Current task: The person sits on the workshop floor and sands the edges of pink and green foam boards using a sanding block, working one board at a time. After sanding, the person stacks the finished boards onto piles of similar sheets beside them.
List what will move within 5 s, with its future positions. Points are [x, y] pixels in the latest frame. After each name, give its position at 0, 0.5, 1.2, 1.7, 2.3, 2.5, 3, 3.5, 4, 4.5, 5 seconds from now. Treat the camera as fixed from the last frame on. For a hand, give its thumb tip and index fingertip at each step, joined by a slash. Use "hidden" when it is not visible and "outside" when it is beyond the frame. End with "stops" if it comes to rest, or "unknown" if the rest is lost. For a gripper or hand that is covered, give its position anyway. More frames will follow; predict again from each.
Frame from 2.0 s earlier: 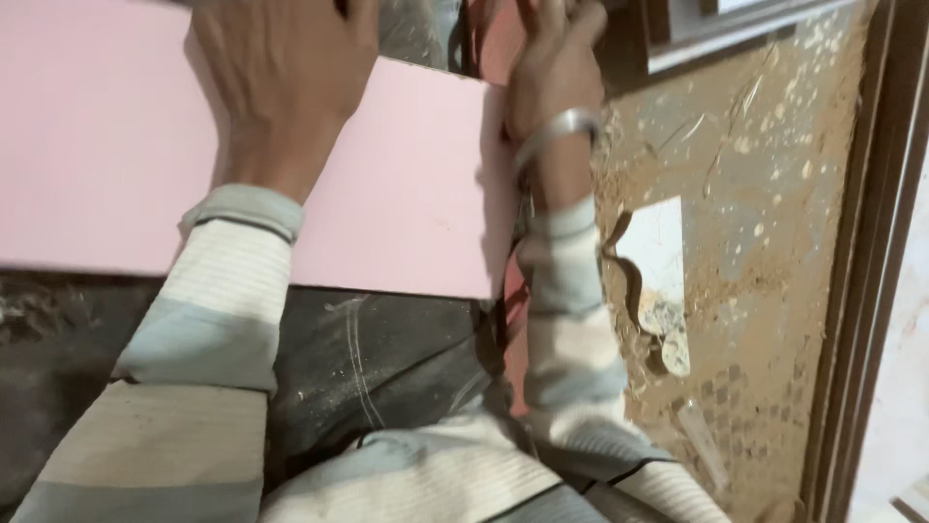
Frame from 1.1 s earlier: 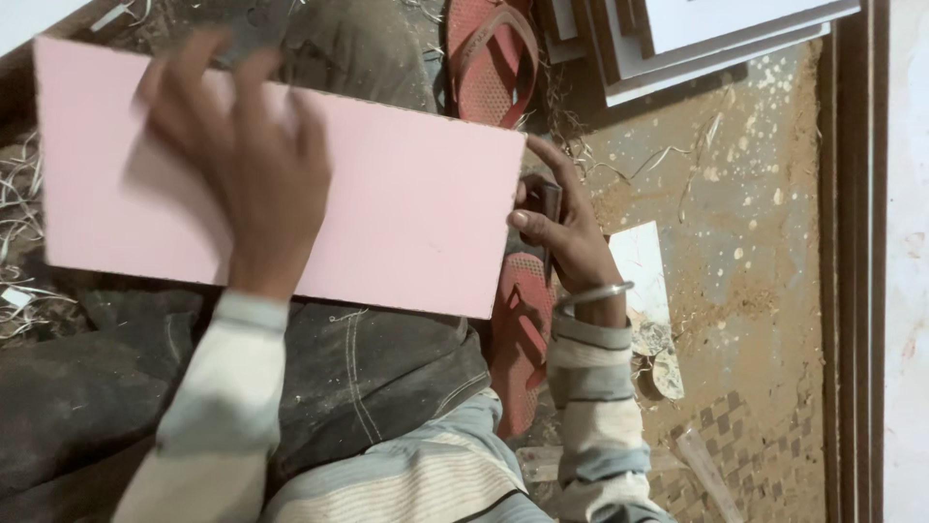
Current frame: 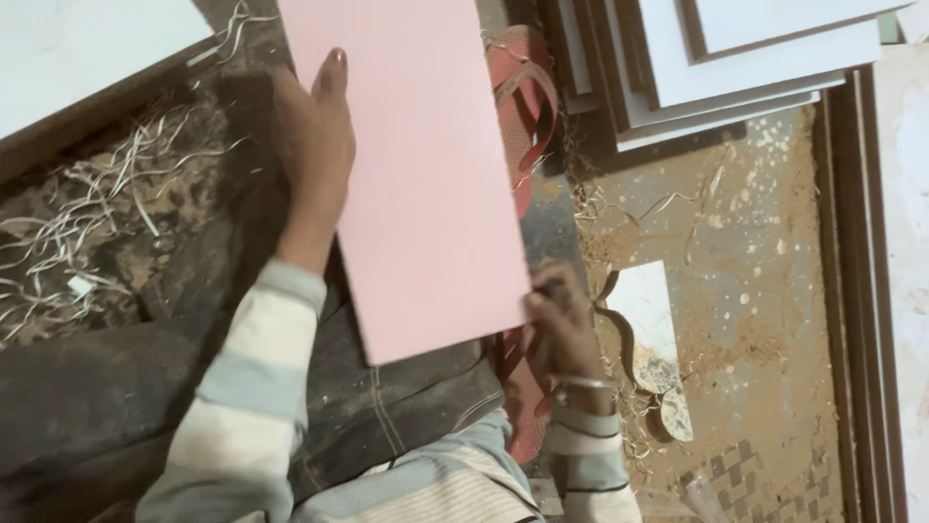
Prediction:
narrow pink board: [409, 153] [417, 213] [407, 193] [406, 198] [416, 231] [417, 216] [411, 223] [321, 163] [330, 145] [308, 140] [322, 136]
reddish-brown sanding block: hidden hidden hidden hidden hidden hidden [495, 101] [518, 269] hidden hidden hidden
left hand: [341, 65]/[319, 95] outside/[426, 28] outside/[403, 45] outside/[396, 34] [441, 9]/[414, 69] outside/[409, 36] [361, 250]/[339, 253] [346, 57]/[305, 76] [408, 45]/[378, 80] [380, 38]/[359, 92] [379, 18]/[361, 77]
right hand: [525, 299]/[530, 283] [483, 350]/[496, 314] [478, 287]/[511, 253] unknown

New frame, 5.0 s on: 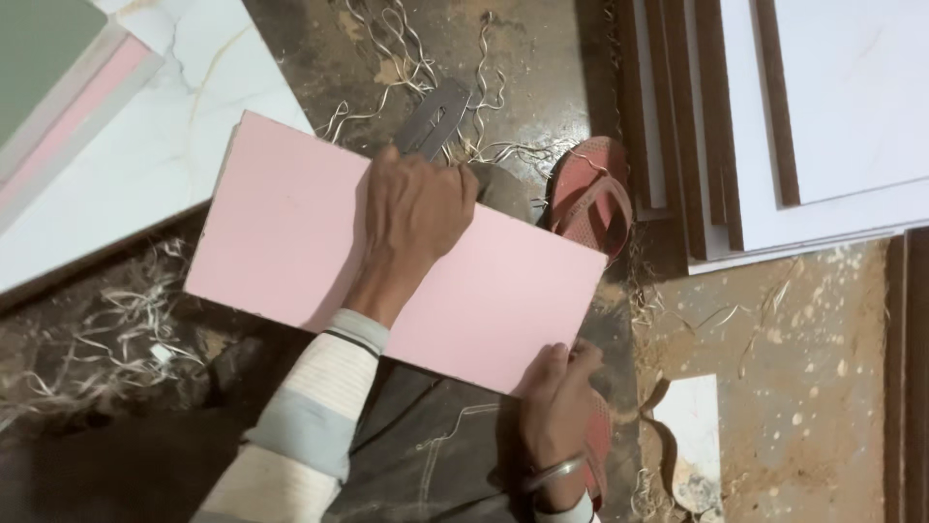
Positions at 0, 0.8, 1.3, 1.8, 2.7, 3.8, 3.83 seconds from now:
narrow pink board: [392, 257] [385, 278] [423, 259] outside outside hidden hidden
reddish-brown sanding block: hidden [588, 381] hidden hidden [269, 311] [299, 334] [306, 317]
left hand: [466, 155]/[437, 199] [371, 183]/[365, 174] [171, 299]/[200, 258] outside outside outside outside
right hand: [564, 315]/[585, 301] [574, 349]/[572, 305] [598, 285]/[592, 278] [333, 519]/outside [206, 286]/[211, 281] [274, 320]/[251, 278] [283, 303]/[262, 261]

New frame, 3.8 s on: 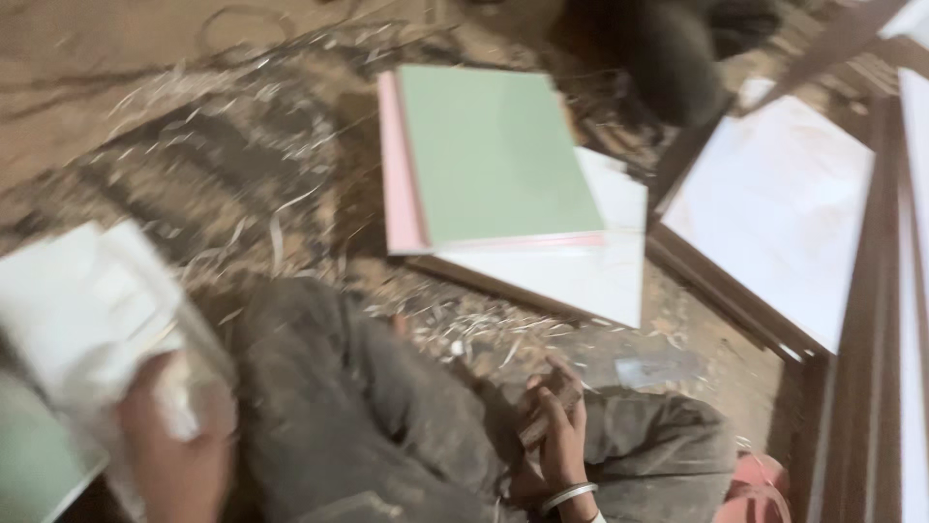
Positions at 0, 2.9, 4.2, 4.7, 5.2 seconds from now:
reddish-brown sanding block: [546, 414] hidden hidden [545, 358] [545, 358]
large green board: [493, 155] [505, 166] [518, 254] [531, 234] [518, 228]
left hand: [212, 386]/[171, 361] [472, 213]/[453, 188] [470, 279]/[465, 284] [478, 248]/[474, 244] [576, 250]/[570, 221]
right hand: [545, 392]/[552, 361] [619, 238]/[617, 238] [632, 346]/[626, 323] [635, 328]/[626, 321] [667, 363]/[665, 326]

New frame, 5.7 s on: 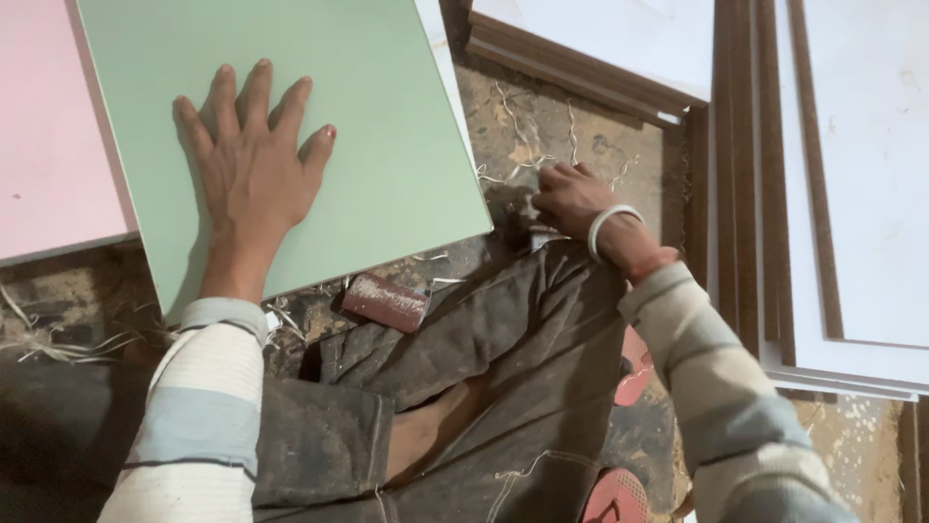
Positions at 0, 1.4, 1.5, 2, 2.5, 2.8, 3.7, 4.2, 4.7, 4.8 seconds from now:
large green board: [283, 116] [271, 97] [271, 97] [272, 98] [265, 87] [272, 111] [278, 137] [279, 137] [278, 139] [281, 145]
flat metal blade: [546, 232] [516, 195] [521, 201] [480, 150] [481, 142] [482, 254] [487, 166] outside outside outside
left hand: [327, 131]/[301, 83] [332, 89]/[301, 25] [331, 90]/[301, 25] [334, 94]/[304, 26] [331, 87]/[300, 24] [331, 127]/[315, 59] [372, 111]/[323, 45] [372, 108]/[326, 41] [375, 104]/[331, 42] [371, 101]/[336, 46]
right hand: [543, 209]/[538, 197] [509, 226]/[497, 192] [513, 220]/[507, 197] [469, 155]/[478, 153] [511, 172]/[504, 160] [487, 252]/[481, 253] [468, 172]/[470, 166] [438, 20]/[443, 19] outside [442, 3]/outside

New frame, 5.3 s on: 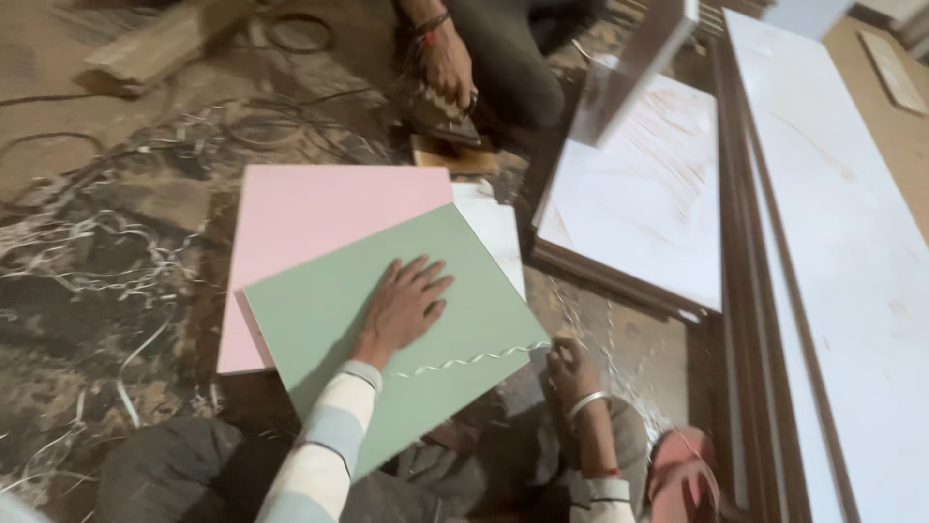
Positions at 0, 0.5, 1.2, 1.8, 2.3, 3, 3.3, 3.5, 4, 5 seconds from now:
large green board: [395, 327] [391, 316] [384, 313] [378, 313] [378, 311] [382, 310] [388, 311] [390, 310] [399, 307] [368, 290]
flat metal blade: [559, 395] [513, 481] [509, 512] [515, 508] [522, 490] [555, 465] [543, 373] [544, 333] [543, 273] [500, 442]
left hand: [444, 303]/[449, 274] [457, 283]/[466, 252] [463, 274]/[448, 240] [462, 277]/[448, 241] [462, 282]/[449, 243] [465, 292]/[452, 251] [467, 295]/[457, 252] [467, 294]/[458, 252] [470, 291]/[462, 250] [437, 276]/[423, 239]
right hand: [550, 352]/[552, 342] [521, 436]/[528, 418] [521, 447]/[522, 434] [523, 440]/[523, 422] [512, 427]/[520, 424] [535, 411]/[532, 401] [531, 335]/[528, 329] [529, 295]/[526, 290] [524, 239]/[514, 235] [500, 398]/[500, 385]

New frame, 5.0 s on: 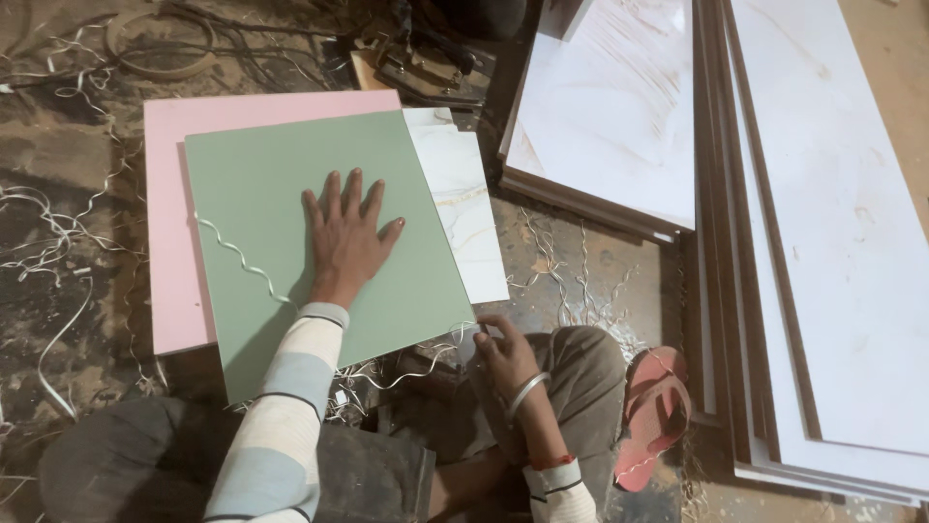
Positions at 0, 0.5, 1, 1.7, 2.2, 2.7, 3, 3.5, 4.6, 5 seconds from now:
large green board: [322, 240] [309, 241] [307, 243] [317, 242] [327, 244] [334, 240] [332, 236] [348, 256] [336, 248] [359, 245]
flat metal blade: [482, 381] [467, 398] [484, 388] [512, 374] [484, 274] [452, 175] [441, 153] [471, 178] [507, 277] [492, 371]
left hand: [399, 217]/[378, 175] [399, 217]/[376, 175] [397, 222]/[378, 177] [397, 226]/[380, 182] [402, 231]/[386, 185] [405, 229]/[386, 182] [404, 227]/[386, 181] [396, 221]/[378, 192] [184, 198]/[161, 215] [288, 121]/[273, 126]
right hand: [478, 337]/[477, 324] [473, 342]/[472, 328] [474, 328]/[477, 322] [485, 319]/[480, 314] [462, 235]/[459, 236] [426, 139]/[423, 139] [414, 116]/[405, 112] [449, 142]/[444, 140] [501, 222]/[501, 220] [512, 322]/[514, 319]

